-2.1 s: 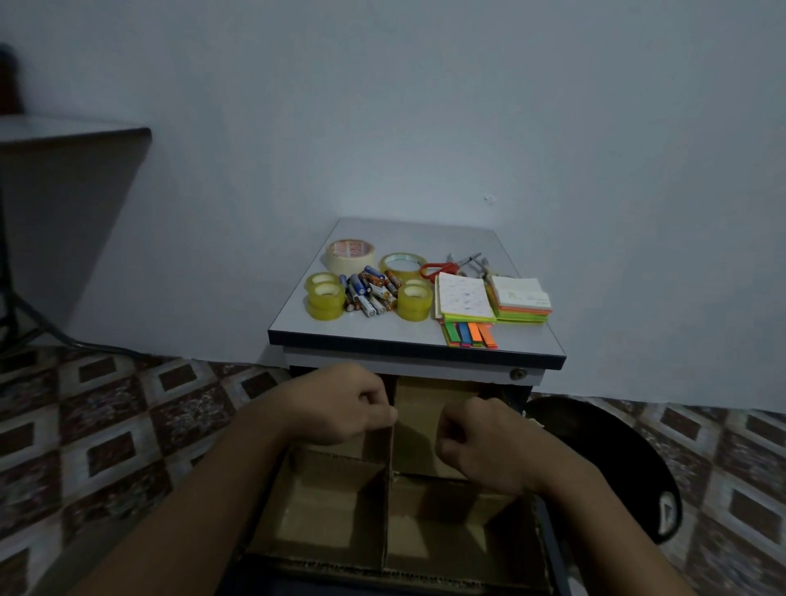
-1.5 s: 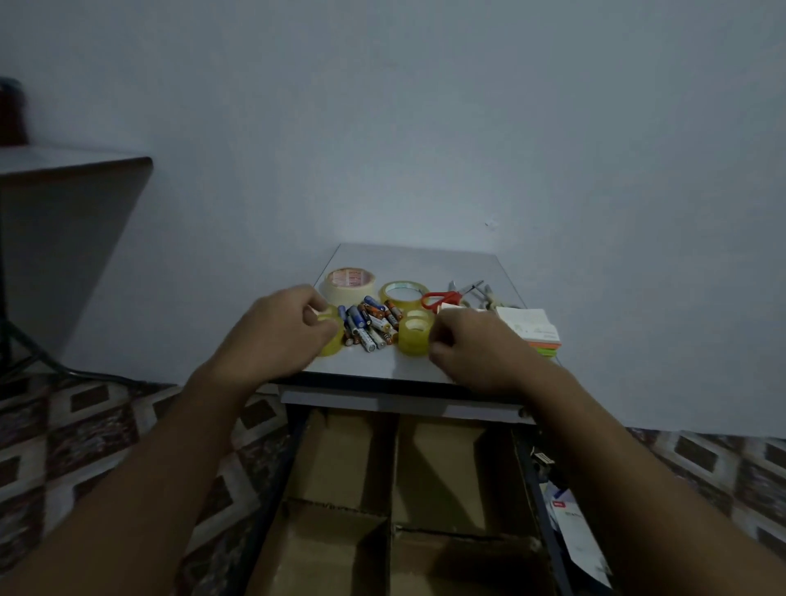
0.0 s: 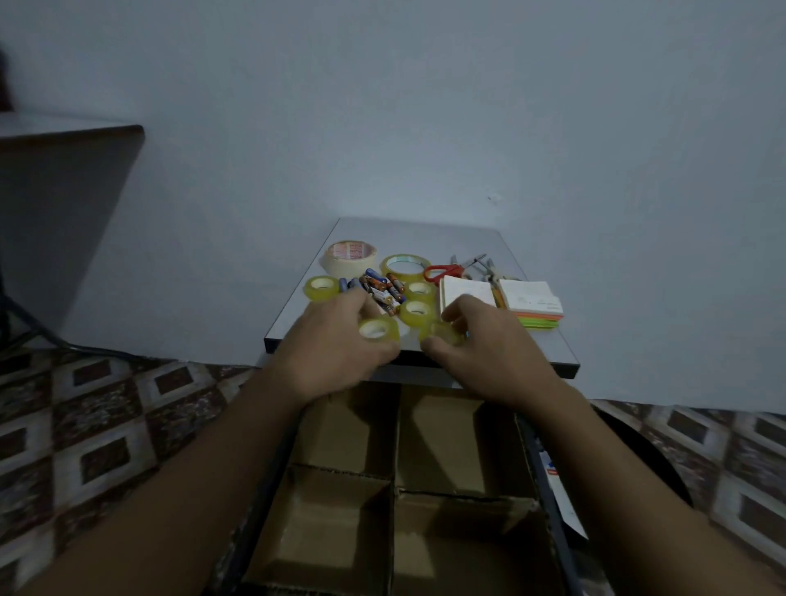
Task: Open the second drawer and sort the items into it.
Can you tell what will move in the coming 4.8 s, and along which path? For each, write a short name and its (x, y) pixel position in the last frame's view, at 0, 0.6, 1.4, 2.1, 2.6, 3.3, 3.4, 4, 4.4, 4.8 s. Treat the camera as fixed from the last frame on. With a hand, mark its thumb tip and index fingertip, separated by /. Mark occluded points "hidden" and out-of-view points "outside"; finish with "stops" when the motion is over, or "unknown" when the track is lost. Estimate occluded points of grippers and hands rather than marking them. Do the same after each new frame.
small yellow tape roll: (378, 331) (439, 439) (429, 426) (423, 417) stops
small yellow tape roll: (442, 333) (469, 440) (465, 428) (461, 420) stops
left hand: (398, 344)/(380, 320) (450, 447)/(449, 434) (418, 439)/(418, 426) (427, 471)/(413, 445) (425, 472)/(419, 440) (409, 406)/(401, 406) (398, 382)/(392, 378) (367, 290)/(367, 261) (372, 296)/(375, 274) (373, 292)/(373, 273)
right hand: (422, 335)/(441, 312) (463, 449)/(471, 448) (465, 432)/(460, 421) (463, 471)/(460, 461) (456, 461)/(461, 450) (426, 436)/(423, 439) (418, 413)/(414, 415) (396, 279)/(402, 280) (377, 289)/(383, 278) (374, 289)/(388, 289)

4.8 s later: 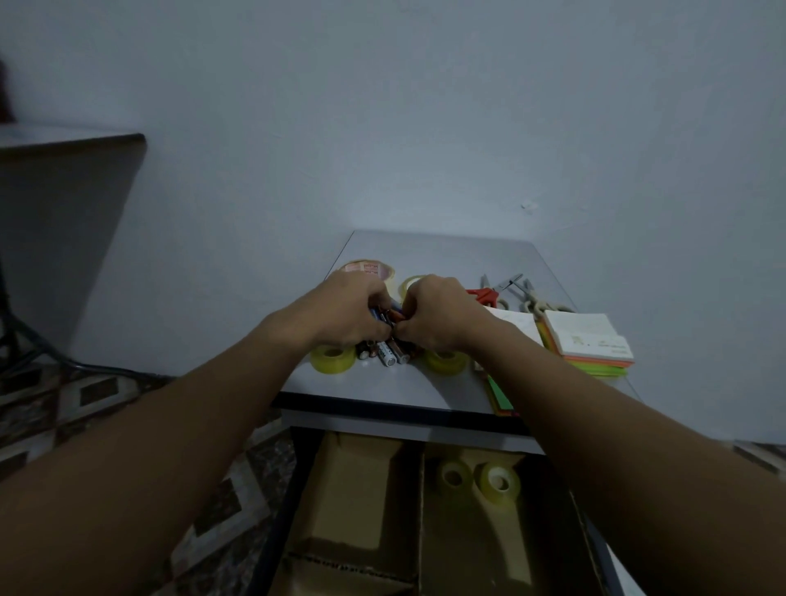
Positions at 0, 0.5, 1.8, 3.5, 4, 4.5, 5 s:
blue and black battery pair: hidden (363, 305) (322, 348) hidden hidden outside outside
orange and white battery pair: hidden (391, 321) (394, 312) (410, 489) (408, 503) outside hidden
left hand: (391, 328)/(391, 303) (378, 322)/(374, 296) (344, 372)/(336, 341) unknown
right hand: (392, 324)/(409, 322) (390, 322)/(408, 322) (400, 314)/(414, 309) (411, 492)/(429, 478) (412, 509)/(426, 499) outside outside

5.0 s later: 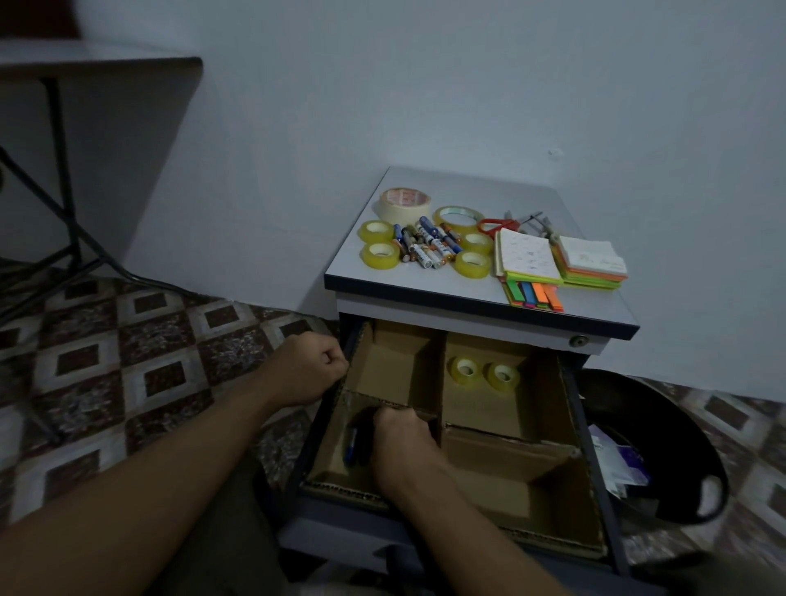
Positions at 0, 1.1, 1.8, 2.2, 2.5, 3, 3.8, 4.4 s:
black batteries: hidden hidden hidden hidden hidden (422, 250) (438, 270) (432, 275)
white battery pair: hidden hidden hidden hidden (420, 246) (439, 268) (454, 274) (460, 277)
left hand: (340, 361)/(339, 374) (339, 358)/(337, 371) (376, 264)/(374, 276) (396, 240)/(413, 234) (410, 245)/(423, 239) (424, 249)/(433, 242) (423, 272)/(437, 273) (439, 278)/(428, 281)
right hand: (388, 450)/(376, 434) (363, 453)/(362, 431) (424, 281)/(422, 287) (423, 257)/(422, 252) (424, 256)/(427, 250) (436, 271)/(444, 259) (457, 274)/(464, 269) (459, 279)/(471, 273)

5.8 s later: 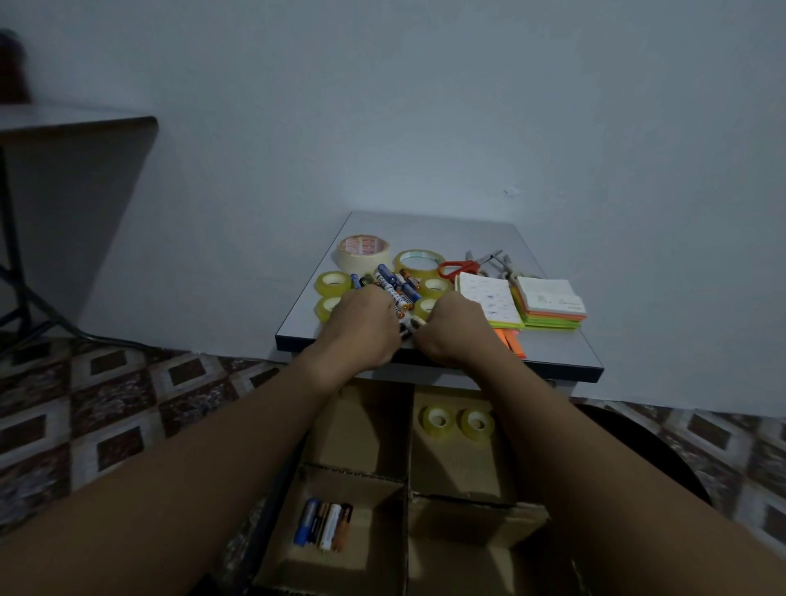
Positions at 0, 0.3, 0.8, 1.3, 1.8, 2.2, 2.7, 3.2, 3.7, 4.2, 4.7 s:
black batteries: (403, 326) (393, 344) (375, 379) (366, 516) (377, 526) (385, 534) stops
white battery pair: (415, 323) (419, 322) (422, 338) (414, 375) (403, 400) (399, 431) hidden hidden hidden hidden (356, 527)
left hand: (386, 330)/(387, 332) (389, 331)/(396, 311) (370, 385)/(366, 384) (365, 543)/(358, 534) (387, 542)/(380, 532) (351, 484)/(354, 496) (297, 428)/(294, 445) (303, 424)/(300, 446) (306, 422)/(303, 444) (307, 424)/(300, 447) (331, 356)/(328, 368)
right hand: (417, 329)/(431, 329) (417, 333)/(432, 321) (419, 342)/(440, 351) (410, 381)/(416, 385) (401, 408)/(404, 411) (395, 436)/(407, 444) (345, 531)/(349, 513) (343, 531)/(341, 515) (340, 533)/(347, 502) (352, 558)/(344, 510) (362, 411)/(366, 418)

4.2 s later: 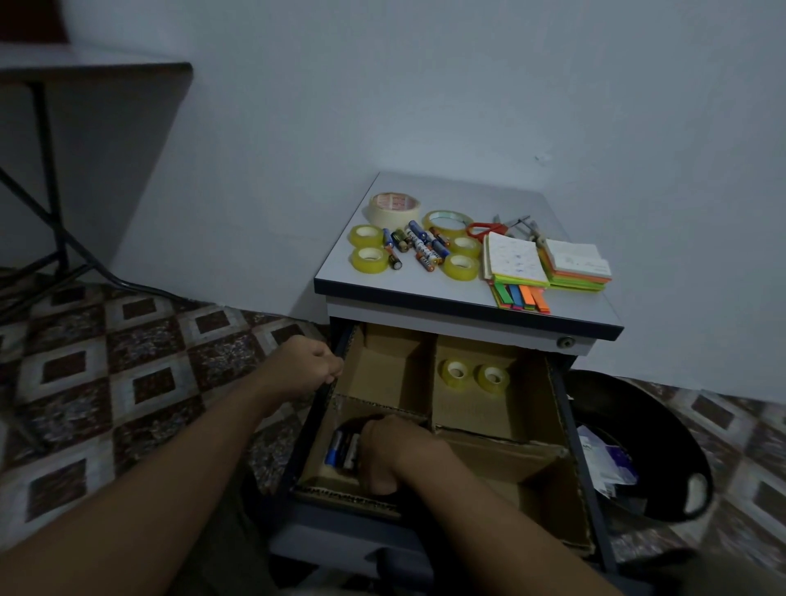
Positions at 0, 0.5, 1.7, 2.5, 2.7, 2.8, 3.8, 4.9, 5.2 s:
copper and black battery: hidden hidden (394, 256) (401, 266) (400, 269) (399, 270) (391, 281) (389, 450) (392, 453)
white battery with blue print: hidden hidden (418, 256) (418, 265) (417, 268) (417, 269) (409, 277) (434, 338) (429, 347)
left hand: (340, 361)/(335, 380) (367, 299)/(363, 310) (410, 263)/(407, 248) (412, 268)/(406, 263) (410, 273)/(408, 274) (405, 280)/(402, 284) (387, 294)/(388, 290) (382, 453)/(375, 446) (402, 464)/(400, 462)
right hand: (379, 476)/(370, 439) (395, 350)/(397, 356) (415, 254)/(429, 262) (411, 268)/(421, 266) (412, 276)/(426, 272) (409, 276)/(423, 271) (412, 280)/(418, 275) (431, 343)/(432, 331) (425, 352)/(428, 341)

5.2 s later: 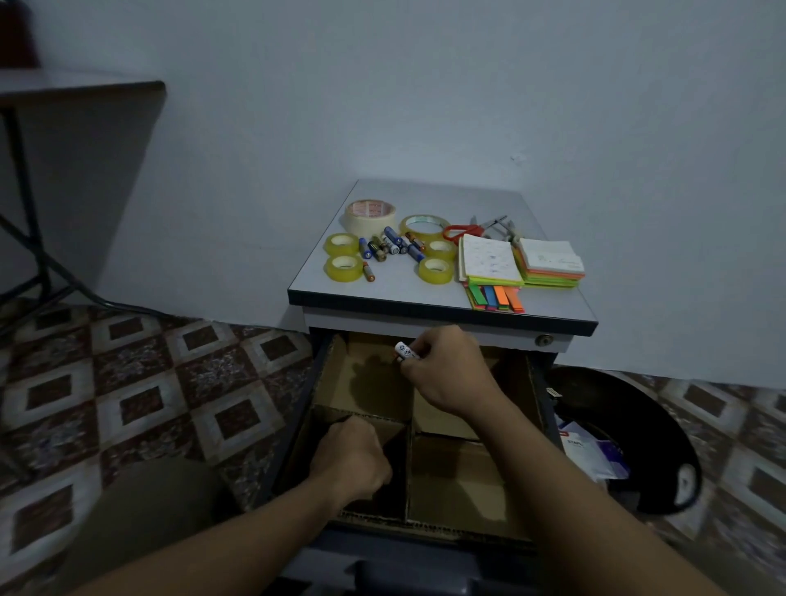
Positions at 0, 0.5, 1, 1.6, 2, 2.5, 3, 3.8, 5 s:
white battery with blue print: (405, 353) (392, 387) (366, 411) (336, 438) (316, 456) stops
blue battery: (365, 248) (365, 248) (365, 248) (365, 248) (365, 248) (365, 248) (365, 248) hidden (373, 267)
dark blue battery: (415, 253) (415, 253) (415, 253) (415, 253) (415, 253) (415, 253) (415, 253) (410, 258) (400, 267)
left hand: (384, 472)/(382, 470) (337, 399)/(335, 415) (302, 367)/(304, 380) (304, 368)/(306, 379) (303, 365)/(305, 377) (322, 336)/(313, 359) (356, 253)/(362, 247) (368, 246)/(385, 244) (378, 271)/(377, 263)
right hand: (401, 358)/(404, 346) (386, 395)/(390, 377) (329, 458)/(327, 450) (323, 460)/(320, 444) (325, 461)/(323, 449) (335, 403)/(336, 410) (422, 245)/(416, 253) (418, 253)/(408, 252) (404, 257)/(390, 266)

